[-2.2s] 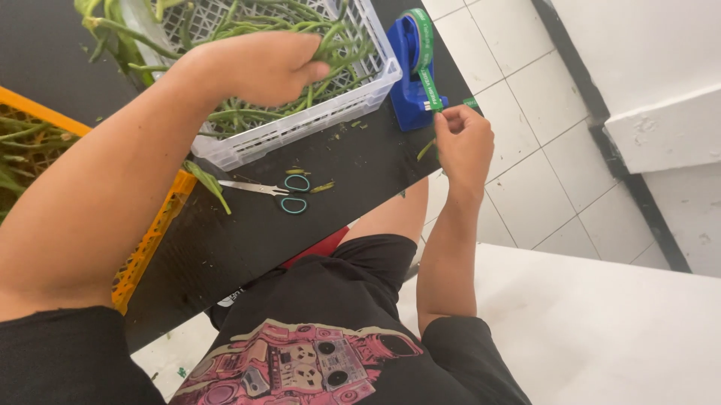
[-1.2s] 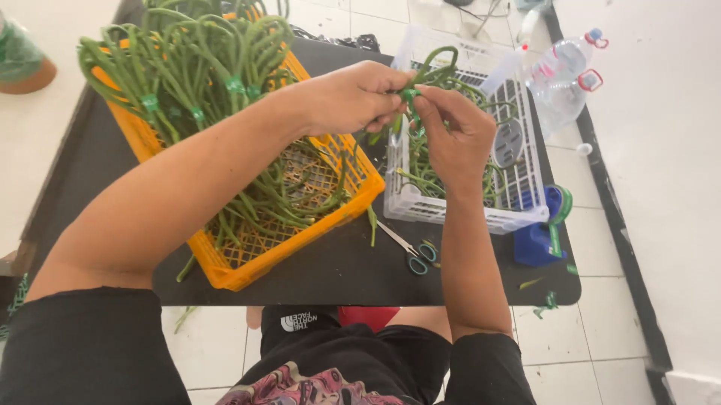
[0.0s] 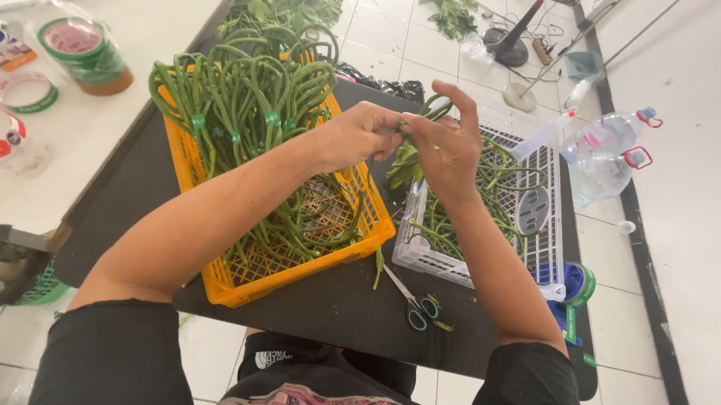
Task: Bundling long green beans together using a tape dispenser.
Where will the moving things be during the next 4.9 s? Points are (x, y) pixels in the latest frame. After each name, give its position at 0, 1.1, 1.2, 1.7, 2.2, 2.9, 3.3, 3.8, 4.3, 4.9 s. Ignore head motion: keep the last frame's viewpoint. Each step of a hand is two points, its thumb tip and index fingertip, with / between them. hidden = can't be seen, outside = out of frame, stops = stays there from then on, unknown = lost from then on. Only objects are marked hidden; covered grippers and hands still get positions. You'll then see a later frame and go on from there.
short looped bundle of long beans: (403, 126) (401, 126) (397, 121) (399, 125) (393, 131) (396, 136) (395, 139) (396, 145) (400, 143) (395, 149)
green tape strip: (401, 125) (397, 116) (392, 111) (392, 117) (392, 126) (392, 138) (391, 142) (394, 146) (396, 145) (391, 151)
left hand: (395, 140)/(421, 124) (401, 121)/(404, 141) (396, 116)/(399, 135) (398, 117)/(396, 134) (389, 119)/(399, 128) (392, 130)/(398, 135) (394, 130)/(402, 130) (398, 137)/(405, 137) (399, 130)/(405, 131) (396, 140)/(407, 131)
right hand: (409, 120)/(404, 117) (413, 127)/(465, 98) (410, 127)/(461, 97) (403, 132)/(418, 109) (402, 140)/(408, 113) (405, 138)/(410, 114) (408, 136)/(410, 115) (408, 135)/(408, 125) (410, 136)/(410, 131) (404, 141)/(403, 128)

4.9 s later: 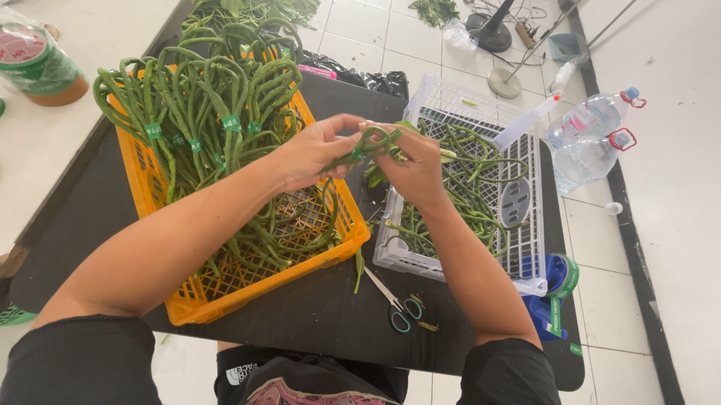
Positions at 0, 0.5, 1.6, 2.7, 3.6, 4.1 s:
short looped bundle of long beans: (360, 151) (362, 141) (356, 136) (356, 137) (353, 140) (343, 149)
left hand: (361, 141)/(374, 130) (356, 127)/(364, 127) (356, 143)/(358, 134) (353, 145)/(361, 124) (359, 159)/(359, 128) (344, 162)/(345, 153)
right hand: (369, 142)/(366, 129) (369, 139)/(370, 124) (367, 142)/(366, 149) (359, 147)/(359, 146) (356, 148)/(359, 149) (344, 163)/(357, 164)

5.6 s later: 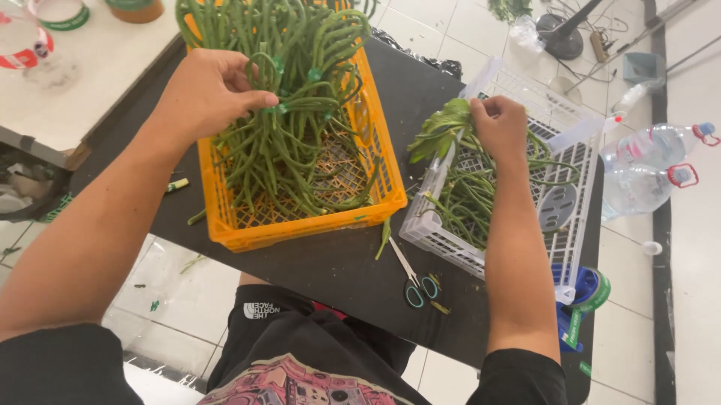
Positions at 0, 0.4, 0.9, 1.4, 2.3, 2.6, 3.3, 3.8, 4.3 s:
short looped bundle of long beans: (274, 110) (244, 105) (242, 79) stops
long looped bundle of long beans: hidden hidden hidden hidden hidden hidden (533, 154) (581, 151) (562, 139)
orange plastic crate: (293, 124) (293, 124) (292, 128) (273, 129) stops
green tape strip: (278, 108) (261, 91) (243, 74) stops
left hand: (278, 98)/(256, 98) (259, 92)/(234, 52) (239, 85)/(222, 52) (372, 85)/(361, 62) (472, 123)/(450, 127) (481, 121)/(453, 126) (524, 102)/(499, 108) (516, 116)/(501, 104) (528, 160)/(512, 136)
right hand: (473, 100)/(473, 115) (439, 102)/(441, 107) (294, 238)/(280, 206) (436, 150)/(429, 144) (495, 174)/(504, 165) (496, 164)/(506, 162) (512, 145)/(522, 165) (632, 125)/(590, 129) (605, 116)/(555, 141)

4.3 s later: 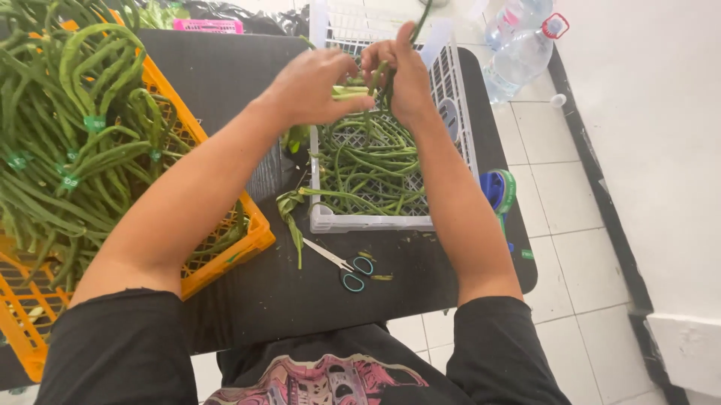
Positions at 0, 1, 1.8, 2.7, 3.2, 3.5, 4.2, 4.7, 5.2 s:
long looped bundle of long beans: (389, 70) (354, 73) (318, 9) (333, 26) (325, 61) (335, 51) (355, 32) (340, 37) (334, 33)
left hand: (375, 103)/(353, 81) (364, 98)/(360, 104) outside/(308, 1) (301, 6)/(307, 3) outside/(327, 17) outside (278, 9)/outside (344, 44)/(355, 40) (335, 42)/(349, 49)
right hand: (412, 28)/(386, 73) (360, 47)/(325, 57) (408, 30)/(402, 58) (337, 70)/(340, 94) (338, 84)/(361, 107) (362, 79)/(375, 62) (476, 5)/(420, 13) (351, 46)/(341, 26) (358, 54)/outside

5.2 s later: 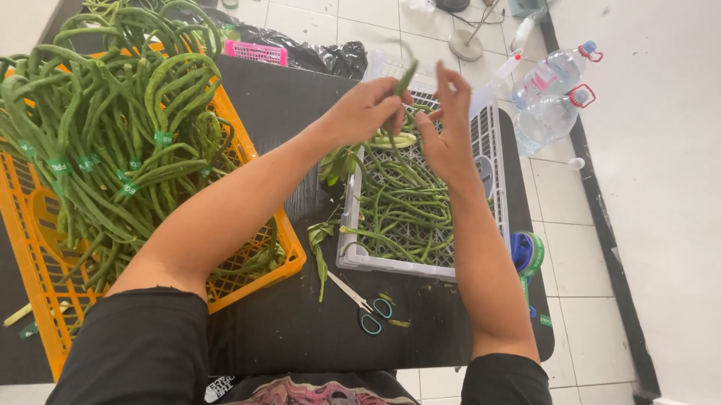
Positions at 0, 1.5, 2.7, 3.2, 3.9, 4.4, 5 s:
long looped bundle of long beans: (400, 92) (467, 184) (500, 193) (517, 217) (521, 238) (522, 223) (526, 220)
green tape strip: hidden hidden (536, 291) (537, 291) (534, 329) (530, 338) (534, 322)
left hand: (400, 100)/(410, 107) (472, 194)/(442, 200) (504, 197)/(477, 216) (522, 220)/(493, 231) (519, 244)/(499, 262) (523, 223)/(510, 239) (527, 222)/(514, 238)
right hand: (419, 114)/(439, 61) (474, 196)/(459, 200) (545, 280)/(552, 274) (545, 281)/(557, 269) (543, 329)/(557, 319) (534, 317)/(533, 319) (534, 322)/(532, 322)

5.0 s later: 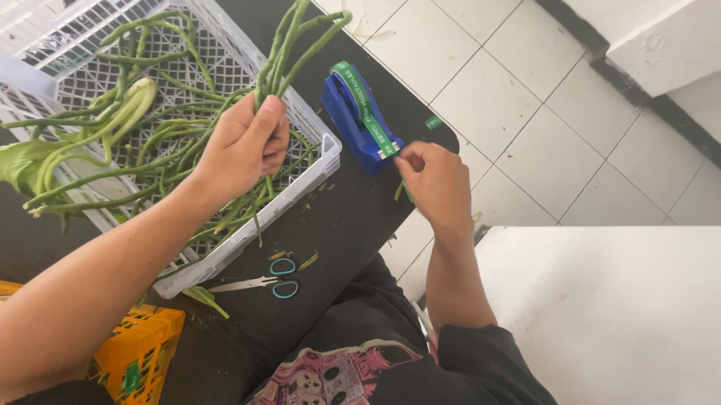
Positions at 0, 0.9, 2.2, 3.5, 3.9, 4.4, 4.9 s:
long looped bundle of long beans: (267, 96) outside outside outside outside outside outside
green tape strip: (401, 160) outside hidden outside outside outside outside
left hand: (268, 97)/(280, 125) outside outside outside outside outside outside
right hand: (400, 160)/(400, 161) outside outside outside outside outside outside

